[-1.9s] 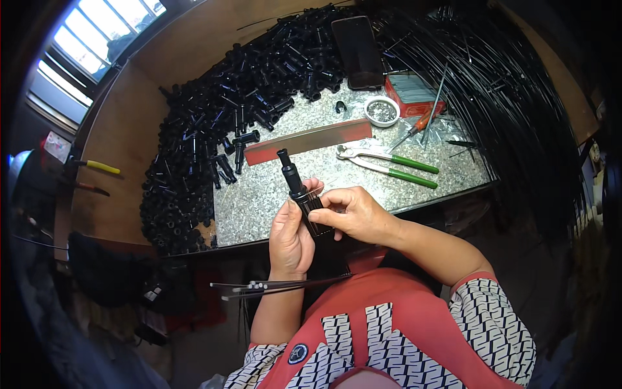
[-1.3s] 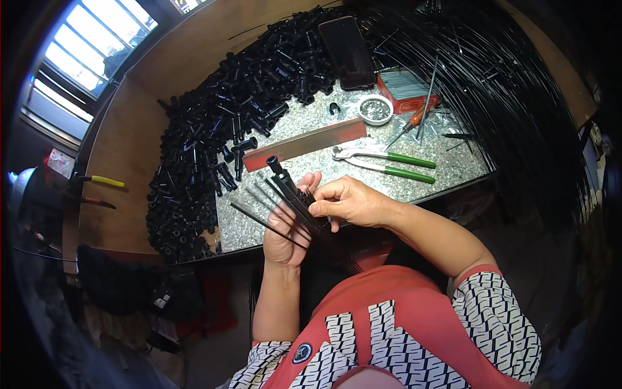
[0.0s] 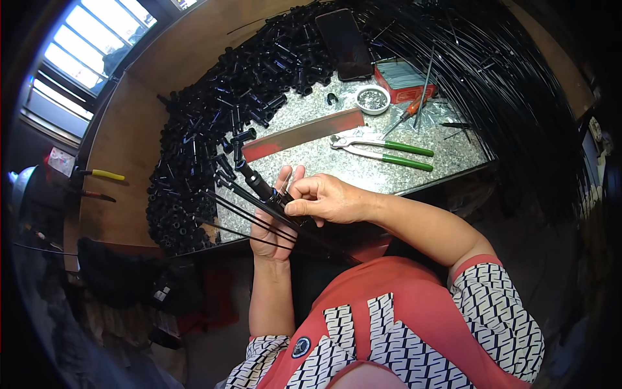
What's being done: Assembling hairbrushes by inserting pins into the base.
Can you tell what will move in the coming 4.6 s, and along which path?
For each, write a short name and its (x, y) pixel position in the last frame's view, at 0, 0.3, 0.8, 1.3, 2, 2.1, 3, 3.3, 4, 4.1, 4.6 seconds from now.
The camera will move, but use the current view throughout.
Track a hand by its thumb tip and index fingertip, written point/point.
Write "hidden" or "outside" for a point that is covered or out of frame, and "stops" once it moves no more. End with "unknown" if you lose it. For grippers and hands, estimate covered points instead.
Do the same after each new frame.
bundle of black ribs with tubular plastic hub: (290, 218) (274, 214) (258, 212) (252, 209) (251, 225) (251, 226) (232, 220) (235, 223) (230, 233) (230, 232) (237, 226)
left hand: (264, 201)/(289, 170) (242, 206)/(249, 189) (244, 207)/(238, 196) (249, 209)/(240, 203) (243, 225)/(237, 206) (242, 226)/(237, 206) (244, 214)/(229, 205) (248, 214)/(233, 208) (249, 219)/(236, 210) (245, 217)/(240, 212) (255, 211)/(256, 218)
right hand: (286, 210)/(305, 214) (272, 206)/(293, 208) (262, 214)/(281, 213) (261, 218)/(280, 216) (259, 229)/(278, 226) (259, 230)/(278, 227) (256, 224)/(265, 220) (256, 225)/(266, 222) (340, 188)/(345, 168) (367, 171)/(376, 155) (379, 165)/(392, 158)

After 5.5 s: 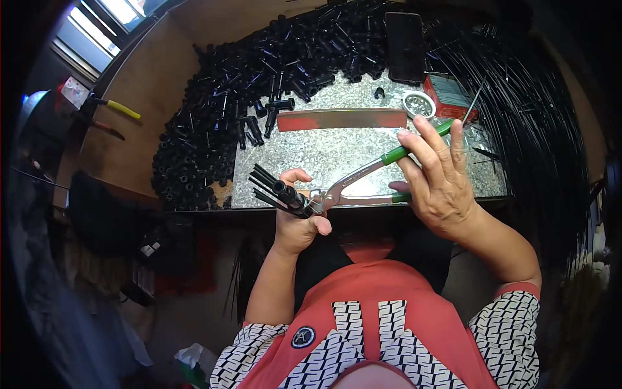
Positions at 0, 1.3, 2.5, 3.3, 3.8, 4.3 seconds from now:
bundle of black ribs with tubular plastic hub: (299, 204) (301, 204) (303, 206) (315, 210) (287, 204) (298, 207)
green-handled pincers: (374, 180) (367, 215) (365, 216) (381, 214) (388, 186) (380, 192)
left hand: (322, 230)/(307, 179) (332, 231)/(326, 200) (329, 236)/(312, 187) (354, 234)/(320, 201) (288, 229)/(307, 205) (321, 229)/(314, 204)
right hand: (402, 178)/(407, 158) (394, 237)/(396, 212) (385, 236)/(396, 224) (407, 215)/(419, 206) (419, 194)/(432, 180) (422, 177)/(432, 174)

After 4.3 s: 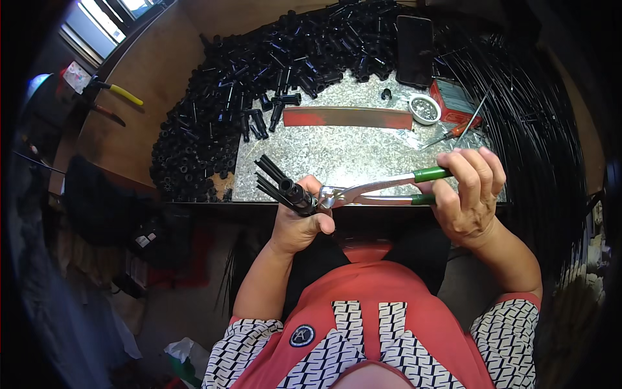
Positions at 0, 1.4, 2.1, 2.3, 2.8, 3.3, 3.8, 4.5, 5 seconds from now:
bundle of black ribs with tubular plastic hub: (302, 202) (318, 209) (324, 206) (325, 207) (317, 205) (306, 205) (306, 208) (323, 204) (326, 209)
green-handled pincers: (387, 191) (391, 244) (394, 218) (391, 216) (376, 219) (415, 88) (399, 96) (373, 154) (379, 174)
left hand: (327, 225)/(318, 201) (332, 245)/(350, 201) (351, 245)/(357, 201) (349, 246)/(353, 206) (332, 234)/(342, 205) (336, 226)/(325, 179) (340, 226)/(323, 180) (352, 228)/(332, 174) (354, 234)/(338, 179)
right hand: (429, 179)/(439, 176) (420, 258)/(402, 255) (427, 239)/(414, 204) (426, 231)/(406, 204) (390, 237)/(405, 226) (431, 113)/(434, 109) (422, 108)/(422, 105) (356, 188)/(355, 186) (345, 210)/(344, 206)

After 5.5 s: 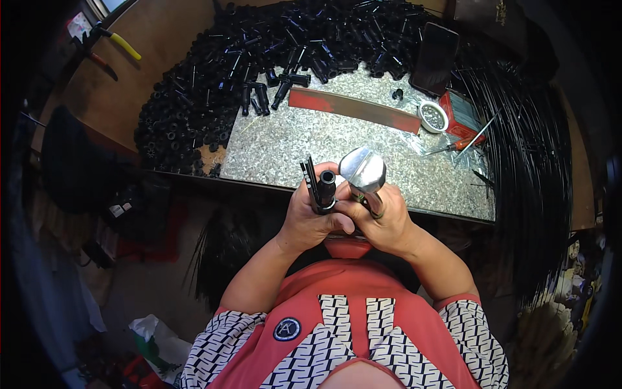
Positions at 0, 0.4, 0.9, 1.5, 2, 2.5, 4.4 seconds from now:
bundle of black ribs with tubular plastic hub: (324, 200) (323, 200) (320, 200) (287, 200) (281, 199) (290, 199) (213, 181)
green-handled pincers: (365, 189) (393, 172) (395, 182) (358, 166) (351, 212) (358, 208) (408, 171)
left hand: (351, 232)/(335, 168) (348, 233)/(338, 172) (346, 232)/(338, 172) (306, 234)/(322, 170) (299, 228)/(323, 186) (313, 234)/(332, 191) (154, 173)/(220, 144)
right hand: (338, 208)/(341, 196) (342, 203)/(342, 203) (339, 208)/(339, 204) (346, 223)/(357, 198) (388, 223)/(366, 193) (398, 216)/(376, 187) (360, 257)/(355, 230)

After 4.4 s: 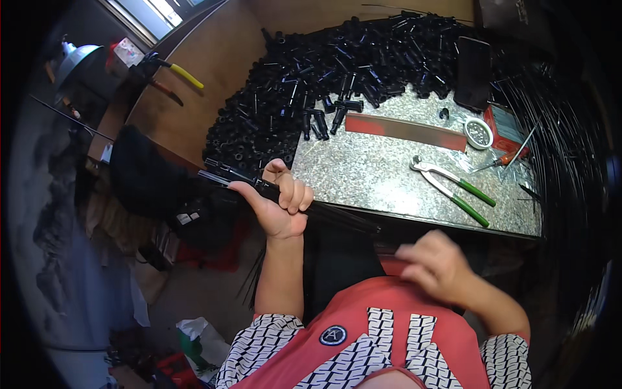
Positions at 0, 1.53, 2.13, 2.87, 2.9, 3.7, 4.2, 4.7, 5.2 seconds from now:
bundle of black ribs with tubular plastic hub: (280, 195) (445, 216) (430, 204) (446, 208) (444, 208) (425, 219) (423, 214) (423, 212) (421, 207)
small round black plastic cap: hidden hidden hidden hidden hidden (379, 123) (397, 128) stops
left hand: (226, 187)/(287, 164) (442, 164)/(443, 155) (371, 118)/(357, 91) (270, 166)/(270, 167) (272, 165)/(270, 164) (370, 138)/(370, 107) (392, 150)/(393, 115) (390, 140)/(394, 113) (384, 138)/(391, 113)
right hand: (411, 270)/(408, 245) (437, 185)/(438, 178) (441, 154)/(438, 152) (460, 148)/(457, 146) (460, 148)/(456, 145) (411, 168)/(417, 167) (405, 167)/(410, 165) (402, 160)/(403, 166) (401, 156)/(400, 166)

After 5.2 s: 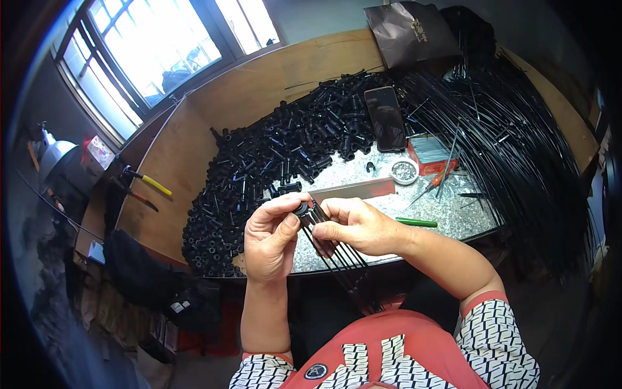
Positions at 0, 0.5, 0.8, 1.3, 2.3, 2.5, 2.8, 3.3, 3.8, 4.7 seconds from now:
bundle of black ribs with tubular plastic hub: (339, 259) (341, 258) (341, 265) (336, 250) (306, 256) (297, 264) (321, 260) (307, 266) (325, 263) (327, 266)
green-handled pincers: (398, 222) (398, 222) (398, 222) (398, 222) (398, 222) (380, 226) (388, 225) (370, 220) (386, 224) (385, 238)
small round black plastic cap: (301, 208) (307, 213) (312, 229) (299, 204) (289, 238) (278, 252) (304, 250) (299, 258) (321, 259) (322, 264)
left hand: (294, 220)/(293, 202) (300, 227)/(307, 199) (304, 233)/(314, 205) (315, 216)/(302, 194) (301, 231)/(290, 225) (290, 243)/(276, 224) (318, 241)/(295, 216) (317, 251)/(298, 231) (352, 269)/(317, 232) (357, 261)/(337, 251)
right hand: (313, 228)/(318, 234) (321, 231)/(322, 243) (321, 248)/(325, 248) (316, 238)/(332, 226) (347, 263)/(354, 246) (376, 245)/(383, 230) (389, 239)/(398, 228) (385, 235)/(403, 226) (392, 217)/(394, 204) (396, 233)/(397, 224)

